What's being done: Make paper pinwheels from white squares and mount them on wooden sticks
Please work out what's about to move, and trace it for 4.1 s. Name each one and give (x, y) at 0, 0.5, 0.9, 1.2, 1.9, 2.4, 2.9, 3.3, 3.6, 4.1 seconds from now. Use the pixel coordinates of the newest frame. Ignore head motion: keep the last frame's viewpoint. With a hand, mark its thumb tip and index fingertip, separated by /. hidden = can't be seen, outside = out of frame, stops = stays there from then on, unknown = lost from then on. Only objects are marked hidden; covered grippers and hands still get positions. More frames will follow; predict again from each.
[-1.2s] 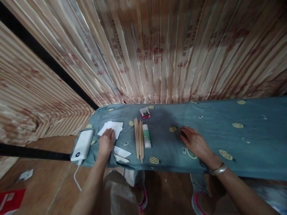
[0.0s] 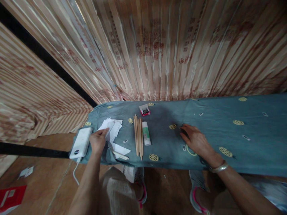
white paper square: (107, 127) (107, 126) (107, 126) (107, 126) (165, 140) (177, 137) (177, 136) (176, 136) (177, 138) (177, 138)
green-handled scissors: (190, 145) (200, 140) (200, 140) (200, 140) (203, 139) (213, 140) (225, 140) stops
left hand: (108, 129)/(108, 131) (107, 129)/(107, 131) (108, 129)/(106, 132) (107, 129)/(106, 131) (156, 133)/(153, 128) (171, 140)/(169, 129) (171, 143)/(169, 129) (175, 143)/(178, 144) (174, 141)/(176, 142) (176, 146)/(181, 141)
right hand: (182, 133)/(179, 129) (194, 131)/(192, 127) (196, 130)/(194, 127) (196, 130)/(194, 127) (200, 130)/(198, 126) (211, 132)/(208, 125) (187, 145)/(183, 143) (183, 146)/(181, 146) (185, 142)/(183, 143) (183, 138)/(182, 141)

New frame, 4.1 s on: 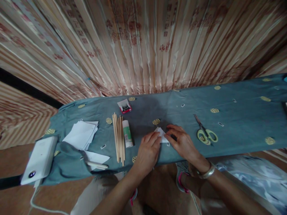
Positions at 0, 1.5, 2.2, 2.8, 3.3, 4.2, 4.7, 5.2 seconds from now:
white paper square: (161, 136) (159, 135) (160, 136) (160, 137) (159, 141) (166, 136) (165, 142) (166, 148)
left hand: (159, 145)/(164, 138) (163, 154)/(163, 141) (163, 156)/(161, 142) (149, 153)/(149, 145) (151, 145)/(155, 132) (164, 149)/(166, 139) (160, 152)/(160, 151) (161, 157)/(162, 155)
right hand: (166, 135)/(165, 137) (165, 133)/(166, 136) (166, 140)/(166, 134) (176, 139)/(172, 136) (165, 141)/(164, 138) (176, 137)/(170, 136) (177, 150)/(170, 144) (176, 156)/(171, 152)

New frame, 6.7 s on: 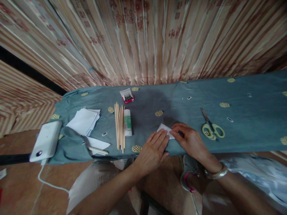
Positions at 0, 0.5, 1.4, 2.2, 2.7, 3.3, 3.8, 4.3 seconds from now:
white paper square: (165, 131) (165, 130) (165, 131) (167, 131) (166, 133) (166, 133) (164, 130) (178, 132)
left hand: (169, 153)/(169, 137) (169, 154)/(169, 136) (170, 154)/(168, 135) (167, 153)/(167, 136) (153, 151)/(156, 140) (151, 152)/(153, 144) (153, 139)/(153, 129) (174, 130)/(174, 137)
right hand: (171, 131)/(172, 134) (171, 130)/(172, 134) (170, 129)/(171, 134) (172, 134)/(170, 129) (181, 133)/(178, 131) (183, 132)/(177, 128) (176, 136)/(174, 136) (185, 129)/(182, 128)

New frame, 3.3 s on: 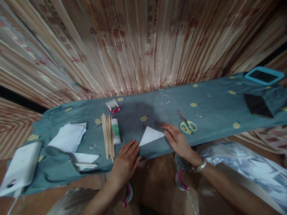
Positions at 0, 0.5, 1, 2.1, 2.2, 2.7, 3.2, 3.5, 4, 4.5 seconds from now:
white paper square: (151, 136) (148, 132) (157, 132) (142, 120) (142, 120) (140, 119) (131, 115) (132, 116) (134, 117) (134, 118)
green-handled scissors: (186, 122) (186, 122) (186, 122) (184, 122) (181, 122) (165, 122) (154, 136) (154, 140) stops
left hand: (139, 156)/(141, 148) (139, 142)/(140, 134) (151, 130)/(156, 137) (142, 121)/(142, 124) (142, 121)/(142, 124) (138, 119)/(138, 121) (130, 115)/(130, 116) (131, 116)/(131, 117) (133, 117)/(132, 118) (133, 118)/(133, 119)
right hand: (165, 132)/(160, 129) (159, 136)/(158, 136) (164, 129)/(162, 128) (184, 126)/(186, 123) (182, 126)/(183, 124) (165, 125)/(162, 124) (153, 141)/(147, 136) (154, 148)/(146, 142) (152, 147)/(146, 144) (151, 148)/(147, 144)

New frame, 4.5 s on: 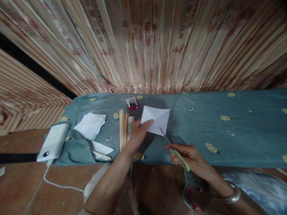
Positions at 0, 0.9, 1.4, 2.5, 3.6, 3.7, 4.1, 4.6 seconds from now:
white paper square: (155, 120) (159, 123) (160, 124) (160, 124) (172, 138) (173, 131) (168, 126) (165, 125)
green-handled scissors: (173, 149) (173, 148) (173, 148) (173, 148) (191, 132) (193, 130) (187, 129) (182, 131)
left hand: (155, 120)/(153, 121) (158, 123)/(156, 124) (159, 124)/(158, 125) (159, 125)/(157, 127) (169, 132)/(165, 129) (166, 126)/(162, 120) (176, 136)/(173, 134) (167, 129)/(164, 130)
right hand: (170, 158)/(164, 151) (170, 157)/(165, 151) (170, 157)/(166, 150) (170, 157)/(166, 151) (181, 140)/(183, 133) (181, 137)/(184, 130) (174, 134)/(179, 127) (171, 138)/(173, 131)

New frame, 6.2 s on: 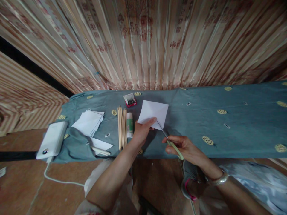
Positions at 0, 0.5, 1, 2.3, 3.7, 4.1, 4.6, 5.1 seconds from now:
white paper square: (153, 114) (153, 114) (154, 115) (158, 118) (158, 117) (152, 114) (171, 132) (177, 133)
green-handled scissors: (169, 140) (169, 141) (170, 140) (170, 139) (168, 139) (169, 140) (192, 121) (195, 118)
left hand: (157, 118)/(153, 118) (156, 118)/(153, 119) (157, 122)/(154, 120) (160, 125)/(156, 126) (159, 120)/(156, 119) (154, 116)/(151, 113) (169, 133)/(166, 131) (174, 138)/(171, 139)
right hand: (164, 151)/(164, 147) (164, 151)/(164, 145) (164, 151)/(164, 145) (164, 149)/(165, 144) (162, 150)/(163, 145) (165, 153)/(166, 148) (184, 126)/(183, 123) (182, 126)/(186, 121)

